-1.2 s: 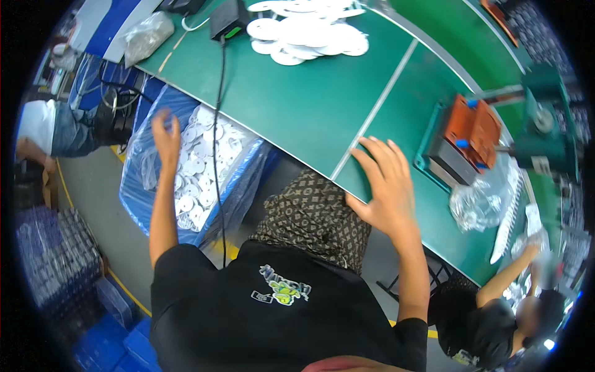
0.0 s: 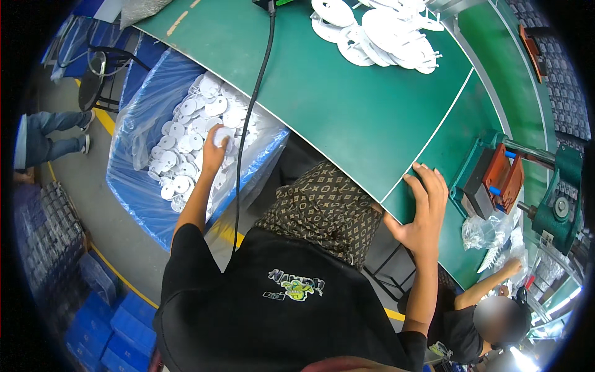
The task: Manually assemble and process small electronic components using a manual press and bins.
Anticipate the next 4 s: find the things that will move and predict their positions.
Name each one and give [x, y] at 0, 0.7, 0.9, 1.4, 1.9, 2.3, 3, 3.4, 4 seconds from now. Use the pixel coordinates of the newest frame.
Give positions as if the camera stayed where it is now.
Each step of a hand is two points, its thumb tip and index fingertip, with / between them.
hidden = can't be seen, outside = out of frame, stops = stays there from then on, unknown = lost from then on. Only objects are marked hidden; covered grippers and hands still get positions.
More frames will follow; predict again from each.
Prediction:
white plastic disc: [223, 139] [421, 99] [412, 56] [422, 91] [417, 182] [418, 192] [418, 194] [427, 196] [505, 181]
small metal pin: hidden hidden hidden hidden [478, 231] [467, 242] [424, 206] hidden hidden
left hand: [227, 138]/[222, 125] [424, 98]/[439, 79] [411, 56]/[427, 38] [431, 88]/[442, 75] [406, 172]/[440, 174] [398, 204]/[430, 184] [406, 213]/[423, 195] [400, 199]/[419, 190] [487, 195]/[504, 172]
right hand: [393, 208]/[407, 176] [373, 212]/[398, 192] [443, 243]/[457, 233] [464, 199]/[475, 193] [477, 232]/[478, 230] [472, 249]/[472, 242] [427, 211]/[428, 204] [421, 214]/[429, 209] [538, 295]/[544, 295]

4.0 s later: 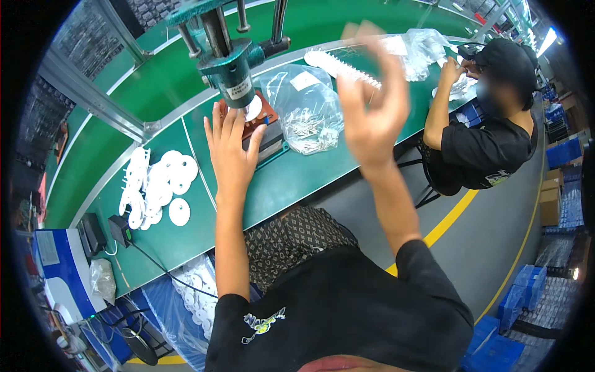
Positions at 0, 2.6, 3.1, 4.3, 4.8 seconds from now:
white plastic disc: [250, 107] [242, 106] [247, 105] [381, 127] [398, 105]
press lever with red knob: [279, 19] hidden [270, 3] outside outside
left hand: [261, 129]/[241, 111] [236, 121]/[230, 116] [256, 120]/[237, 111] [262, 155]/[228, 134] [242, 134]/[210, 112]

